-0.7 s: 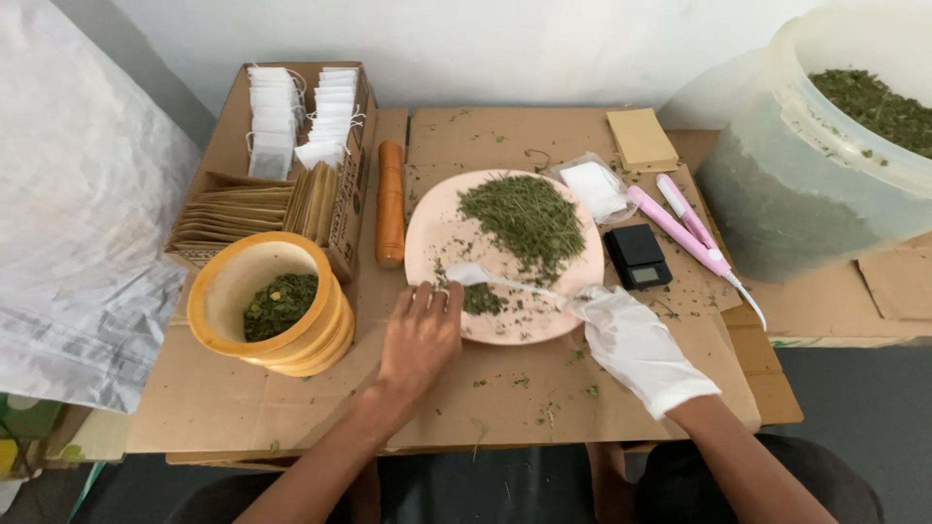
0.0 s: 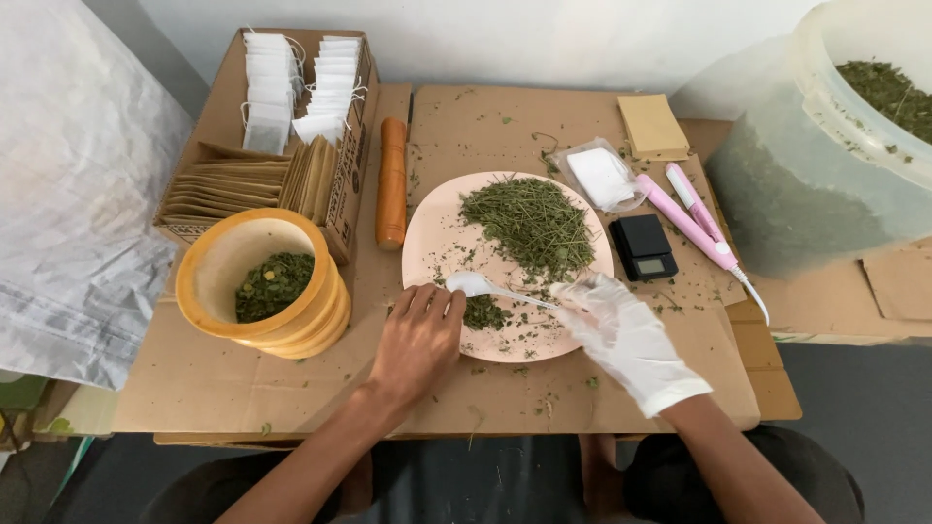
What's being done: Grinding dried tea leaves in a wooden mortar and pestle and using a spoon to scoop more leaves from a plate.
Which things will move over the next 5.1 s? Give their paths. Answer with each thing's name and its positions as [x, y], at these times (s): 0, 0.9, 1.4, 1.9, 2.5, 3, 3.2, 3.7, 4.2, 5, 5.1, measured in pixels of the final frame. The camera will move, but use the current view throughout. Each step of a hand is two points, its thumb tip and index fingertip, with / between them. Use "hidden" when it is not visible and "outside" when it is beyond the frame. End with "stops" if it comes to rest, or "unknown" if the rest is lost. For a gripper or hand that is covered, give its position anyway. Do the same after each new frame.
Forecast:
white plastic spoon: [504, 293] [578, 272] [570, 288] [573, 284] [591, 296] [588, 298] [587, 294] [561, 281] [517, 266] [535, 252] [542, 280]
left hand: [441, 314]/[460, 300] [431, 283]/[446, 260] [439, 285]/[456, 262] [436, 284]/[454, 260] [436, 285]/[454, 260] [431, 285]/[449, 259] [425, 282]/[448, 258] [419, 285]/[444, 257] [425, 272]/[446, 261] [412, 270]/[435, 249] [410, 268]/[434, 250]
right hand: [554, 313]/[559, 287] [643, 287]/[639, 282] [634, 302]/[627, 291] [645, 304]/[635, 296] [664, 310]/[651, 304] [660, 312]/[648, 310] [654, 314]/[646, 304] [621, 304]/[615, 299] [561, 295]/[563, 288] [574, 289]/[583, 282] [589, 297]/[596, 293]

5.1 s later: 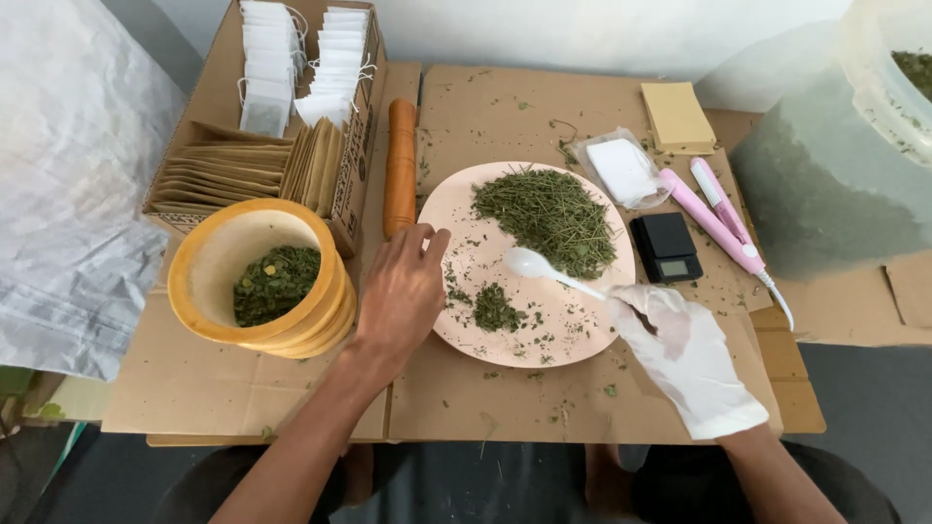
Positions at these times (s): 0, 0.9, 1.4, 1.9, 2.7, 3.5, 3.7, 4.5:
white plastic spoon: [558, 277] [595, 287] [544, 291] [527, 283] [590, 267] [596, 287] [590, 267] [622, 272]
left hand: [419, 261]/[446, 242] [425, 273]/[449, 239] [425, 275]/[455, 244] [428, 279]/[456, 241] [429, 273]/[454, 251] [426, 276]/[453, 246] [427, 276]/[455, 245] [420, 284]/[448, 244]
right hand: [607, 296]/[613, 291] [663, 316]/[649, 309] [603, 319]/[601, 305] [586, 327]/[587, 310] [645, 295]/[646, 287] [669, 311]/[656, 299] [653, 296]/[642, 284] [687, 295]/[680, 295]

